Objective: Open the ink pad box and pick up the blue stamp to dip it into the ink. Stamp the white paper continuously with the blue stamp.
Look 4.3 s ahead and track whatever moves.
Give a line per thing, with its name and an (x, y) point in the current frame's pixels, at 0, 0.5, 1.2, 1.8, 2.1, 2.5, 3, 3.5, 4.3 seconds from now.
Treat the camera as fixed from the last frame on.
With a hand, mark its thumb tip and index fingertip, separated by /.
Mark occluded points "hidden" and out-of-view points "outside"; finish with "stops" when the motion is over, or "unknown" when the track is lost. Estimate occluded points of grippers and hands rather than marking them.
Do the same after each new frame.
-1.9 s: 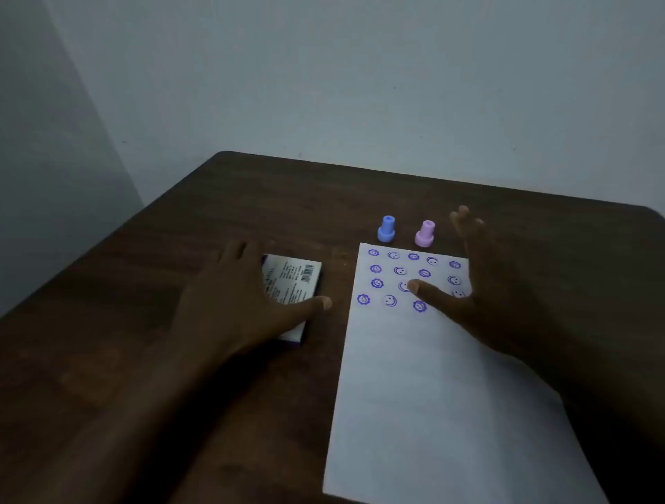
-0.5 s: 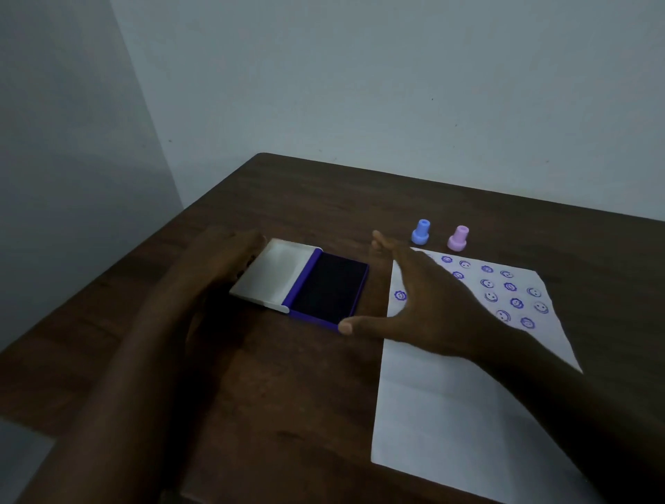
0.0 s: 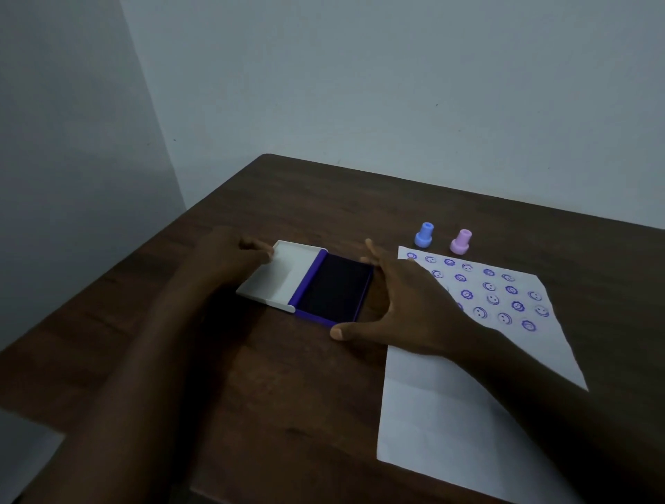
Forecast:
blue stamp: (425, 233) (425, 233) (382, 212) (350, 215) (363, 244) (347, 274) (346, 274) (345, 275) (424, 276)
blue stamp cap: (422, 243) (422, 243) (372, 221) (319, 218) (295, 199) (290, 198) (292, 196) (293, 198) (298, 202)
left hand: (270, 249)/(269, 251) (282, 235)/(275, 230) (315, 226)/(320, 213) (322, 225)/(331, 216) (288, 191)/(302, 197) (281, 187)/(297, 196) (284, 184)/(299, 191) (285, 187)/(300, 194) (290, 190)/(305, 198)
right hand: (333, 326)/(363, 238) (422, 228)/(437, 203) (382, 205)/(374, 213) (356, 221)/(345, 207) (363, 243)/(362, 232) (343, 275)/(341, 261) (340, 278)/(340, 268) (341, 277)/(338, 266) (423, 276)/(422, 258)

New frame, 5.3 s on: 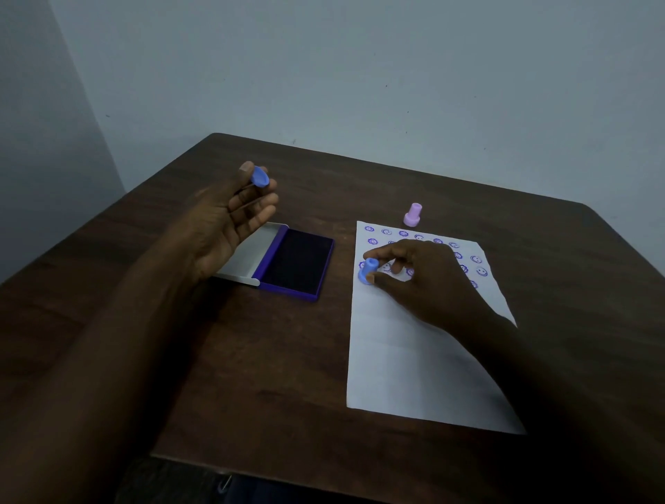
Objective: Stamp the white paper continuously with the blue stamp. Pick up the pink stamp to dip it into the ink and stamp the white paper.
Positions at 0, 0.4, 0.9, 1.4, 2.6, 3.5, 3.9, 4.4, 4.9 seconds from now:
blue stamp: (368, 270) (366, 270) (367, 270) (367, 269) (328, 205) (336, 215) (375, 181) (365, 198) (365, 205)
blue stamp cap: (260, 178) (260, 177) (266, 181) (264, 178) (309, 206) (320, 216) (362, 186) (363, 209) (363, 214)
left hand: (251, 164)/(267, 173) (251, 165)/(267, 172) (256, 166)/(272, 174) (255, 166)/(270, 172) (307, 226)/(317, 197) (323, 237)/(329, 209) (301, 200)/(306, 187) (270, 185)/(277, 183) (272, 186)/(279, 183)
right hand: (371, 270)/(370, 251) (365, 272)/(362, 263) (365, 273)/(364, 260) (364, 272)/(364, 261) (339, 221)/(335, 197) (340, 231)/(336, 206) (377, 189)/(375, 175) (364, 205)/(365, 198) (362, 203)/(366, 190)

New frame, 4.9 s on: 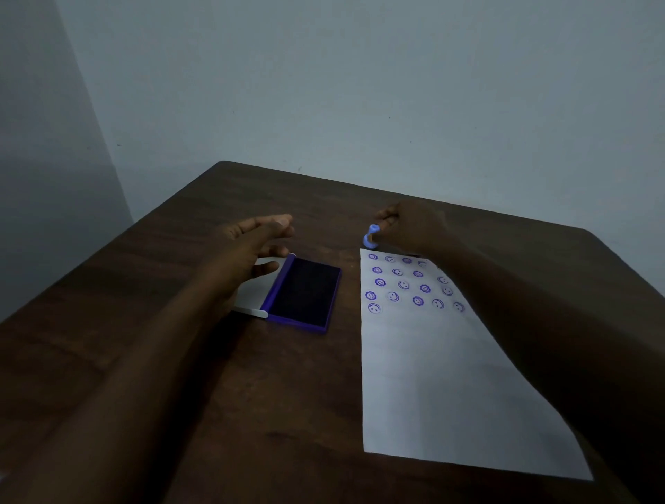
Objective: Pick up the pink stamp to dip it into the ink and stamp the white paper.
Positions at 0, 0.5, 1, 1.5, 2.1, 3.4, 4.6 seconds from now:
pink stamp: hidden (418, 241) (382, 187) (334, 229) (322, 267) (312, 290) (401, 297)
pink stamp cap: hidden (415, 251) (373, 194) (321, 228) (283, 208) (283, 205) (290, 212)
left hand: (282, 218)/(288, 216) (288, 222)/(294, 219) (306, 232)/(311, 220) (318, 246)/(320, 221) (281, 208)/(288, 201) (278, 205)/(287, 200) (286, 211)/(298, 203)
right hand: (369, 232)/(372, 219) (414, 250)/(417, 240) (382, 185)/(377, 188) (337, 236)/(331, 223) (316, 268)/(318, 260) (304, 298)/(306, 287) (397, 297)/(399, 283)

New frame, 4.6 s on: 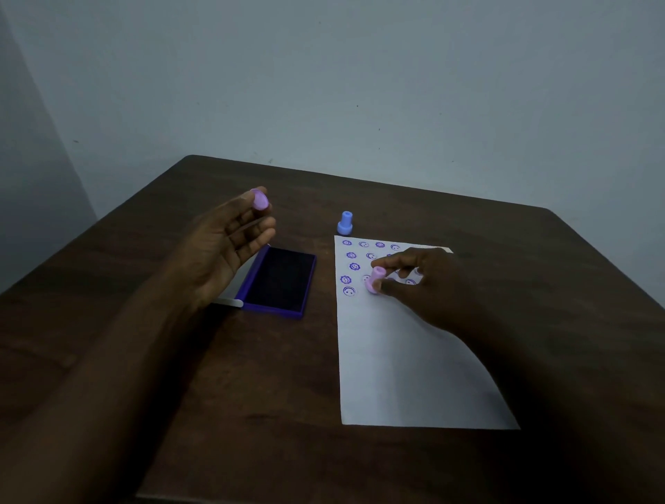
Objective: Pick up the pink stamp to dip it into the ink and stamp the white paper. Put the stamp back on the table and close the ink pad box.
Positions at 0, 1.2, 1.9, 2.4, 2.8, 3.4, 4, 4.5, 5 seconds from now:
pink stamp: (375, 279) (374, 286) (374, 285) (395, 239) (357, 221) (320, 229) (330, 231) (384, 207) (383, 224)
pink stamp cap: (260, 200) (264, 201) (262, 200) (259, 202) (290, 217) (302, 229) (314, 231) (380, 215) (380, 233)
left hand: (254, 197)/(267, 190) (260, 198)/(270, 192) (256, 197)/(268, 191) (259, 201)/(269, 192) (286, 224)/(299, 205) (298, 248)/(308, 219) (312, 244)/(317, 219) (272, 213)/(277, 203) (272, 211)/(278, 202)
right hand: (370, 277)/(372, 264) (369, 287)/(369, 285) (369, 284)/(368, 283) (389, 244)/(391, 235) (358, 224)/(354, 209) (323, 239)/(321, 216) (330, 235)/(331, 218) (382, 207)/(385, 199) (380, 225)/(381, 221)

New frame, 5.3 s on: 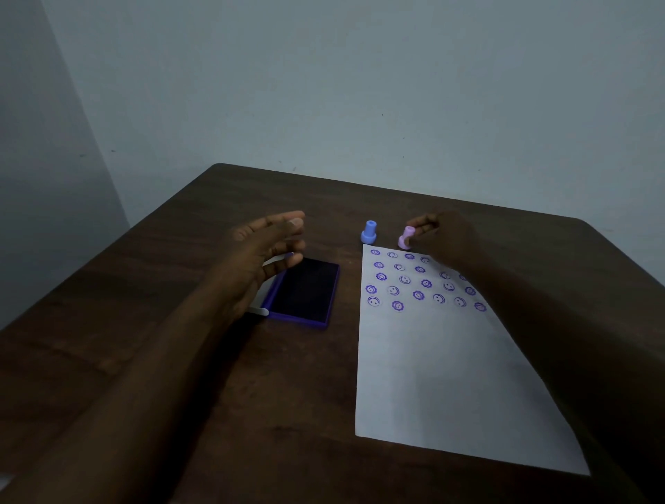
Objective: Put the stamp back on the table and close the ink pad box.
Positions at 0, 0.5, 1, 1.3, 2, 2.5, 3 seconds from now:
purple ink pad box with white lid: (293, 291) (293, 291) (293, 291) (269, 290) (304, 287) (319, 287) (317, 286)
left hand: (297, 221)/(304, 213) (282, 218)/(283, 209) (229, 254)/(212, 247) (236, 258)/(219, 252) (328, 252)/(302, 235) (344, 292)/(308, 250) (342, 293)/(316, 262)
right hand: (406, 237)/(406, 237) (396, 235)/(406, 206) (309, 331)/(328, 243) (307, 327)/(328, 244) (313, 329)/(346, 227) (376, 327)/(404, 222) (374, 308)/(398, 245)

